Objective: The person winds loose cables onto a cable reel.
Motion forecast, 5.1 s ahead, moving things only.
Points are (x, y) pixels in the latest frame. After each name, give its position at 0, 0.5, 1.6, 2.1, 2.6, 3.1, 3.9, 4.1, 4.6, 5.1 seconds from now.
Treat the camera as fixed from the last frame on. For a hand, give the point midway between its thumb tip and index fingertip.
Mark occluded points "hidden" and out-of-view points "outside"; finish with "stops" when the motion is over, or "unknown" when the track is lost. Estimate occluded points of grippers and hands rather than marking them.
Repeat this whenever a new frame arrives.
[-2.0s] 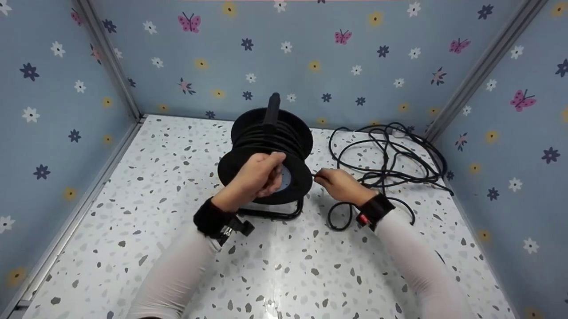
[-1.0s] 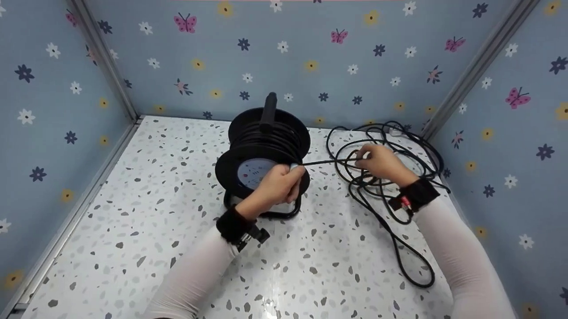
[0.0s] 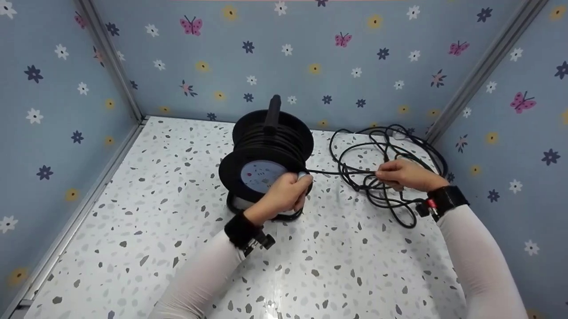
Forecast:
left hand: (300, 185) (302, 196) (282, 208) (274, 209) (251, 205) (229, 190) (244, 161) (248, 162) (246, 163) (255, 165)
right hand: (375, 174) (360, 171) (379, 159) (406, 149) (393, 153) (365, 167) (315, 176) (317, 172) (326, 161) (360, 142)

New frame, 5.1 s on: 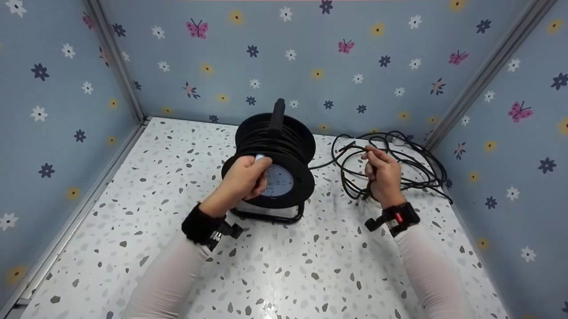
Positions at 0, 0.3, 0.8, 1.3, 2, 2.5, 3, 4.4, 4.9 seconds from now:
left hand: (259, 167) (264, 168) (267, 169) (284, 174) (302, 202) (285, 210) (266, 211) (230, 189) (233, 165)
right hand: (362, 146) (385, 149) (423, 178) (411, 185) (379, 183) (356, 184) (342, 185) (351, 191) (325, 186)

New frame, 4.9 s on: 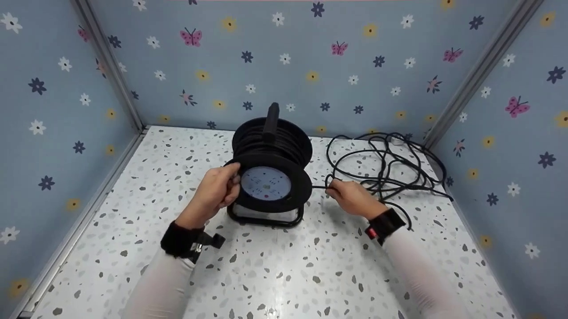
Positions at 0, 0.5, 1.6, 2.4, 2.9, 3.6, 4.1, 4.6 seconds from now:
left hand: (230, 171) (241, 169) (288, 183) (301, 201) (293, 211) (273, 213) (252, 213) (235, 204)
right hand: (323, 189) (346, 196) (339, 185) (349, 187) (356, 176) (375, 178) (366, 193) (367, 186)

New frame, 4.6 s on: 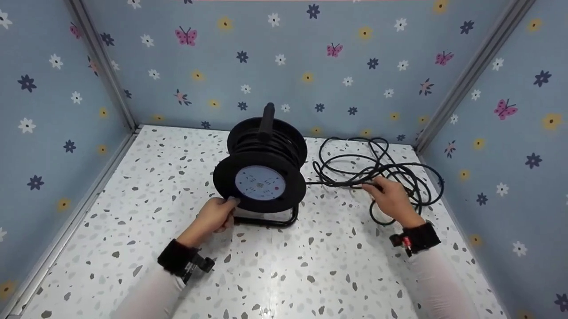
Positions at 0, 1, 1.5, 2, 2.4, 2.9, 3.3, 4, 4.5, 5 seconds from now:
black power cable: (378, 175) (378, 176) (378, 177) (375, 177) (372, 175) (370, 174) (366, 173) (361, 171) (356, 166) (361, 166)
left hand: (230, 204) (236, 168) (262, 174) (288, 182) (295, 191) (299, 201) (294, 210) (279, 216) (275, 215) (273, 215)
right hand: (361, 186) (323, 204) (314, 207) (315, 203) (339, 202) (350, 193) (347, 192) (344, 181) (354, 166) (369, 158)

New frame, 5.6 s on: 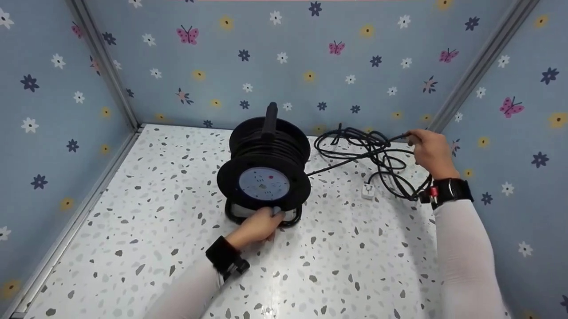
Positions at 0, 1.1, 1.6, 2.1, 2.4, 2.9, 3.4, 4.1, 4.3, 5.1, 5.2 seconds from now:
black power cable: (377, 156) (387, 147) (382, 158) (374, 163) (359, 159) (374, 155) (376, 160) (388, 156) (389, 162) (374, 177) (374, 177)
right hand: (402, 132) (438, 116) (433, 138) (405, 158) (355, 168) (361, 158) (371, 159) (383, 148) (389, 142) (380, 180) (378, 181)

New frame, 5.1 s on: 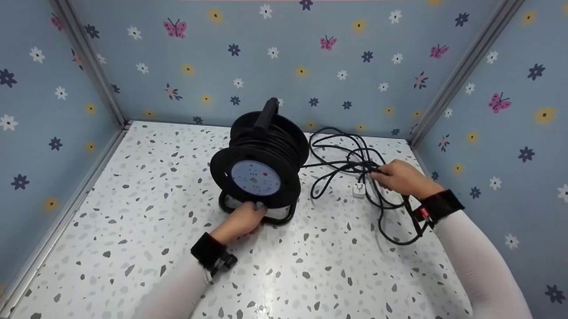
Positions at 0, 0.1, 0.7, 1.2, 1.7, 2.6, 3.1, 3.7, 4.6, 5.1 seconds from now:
black cable reel: (259, 162) (259, 161) (259, 162) (260, 162) (260, 162) (259, 162) (259, 161) (261, 162) (273, 167) (271, 167)
black power cable: (366, 173) (366, 173) (366, 165) (371, 186) (371, 188) (362, 185) (355, 185) (346, 184) stops
left hand: (257, 210) (257, 210) (256, 210) (257, 210) (257, 210) (248, 205) (233, 199) (215, 166) (254, 168) (266, 168)
right hand: (372, 176) (369, 177) (369, 156) (374, 173) (354, 199) (342, 175) (331, 191) (327, 192) (319, 196) (313, 194)

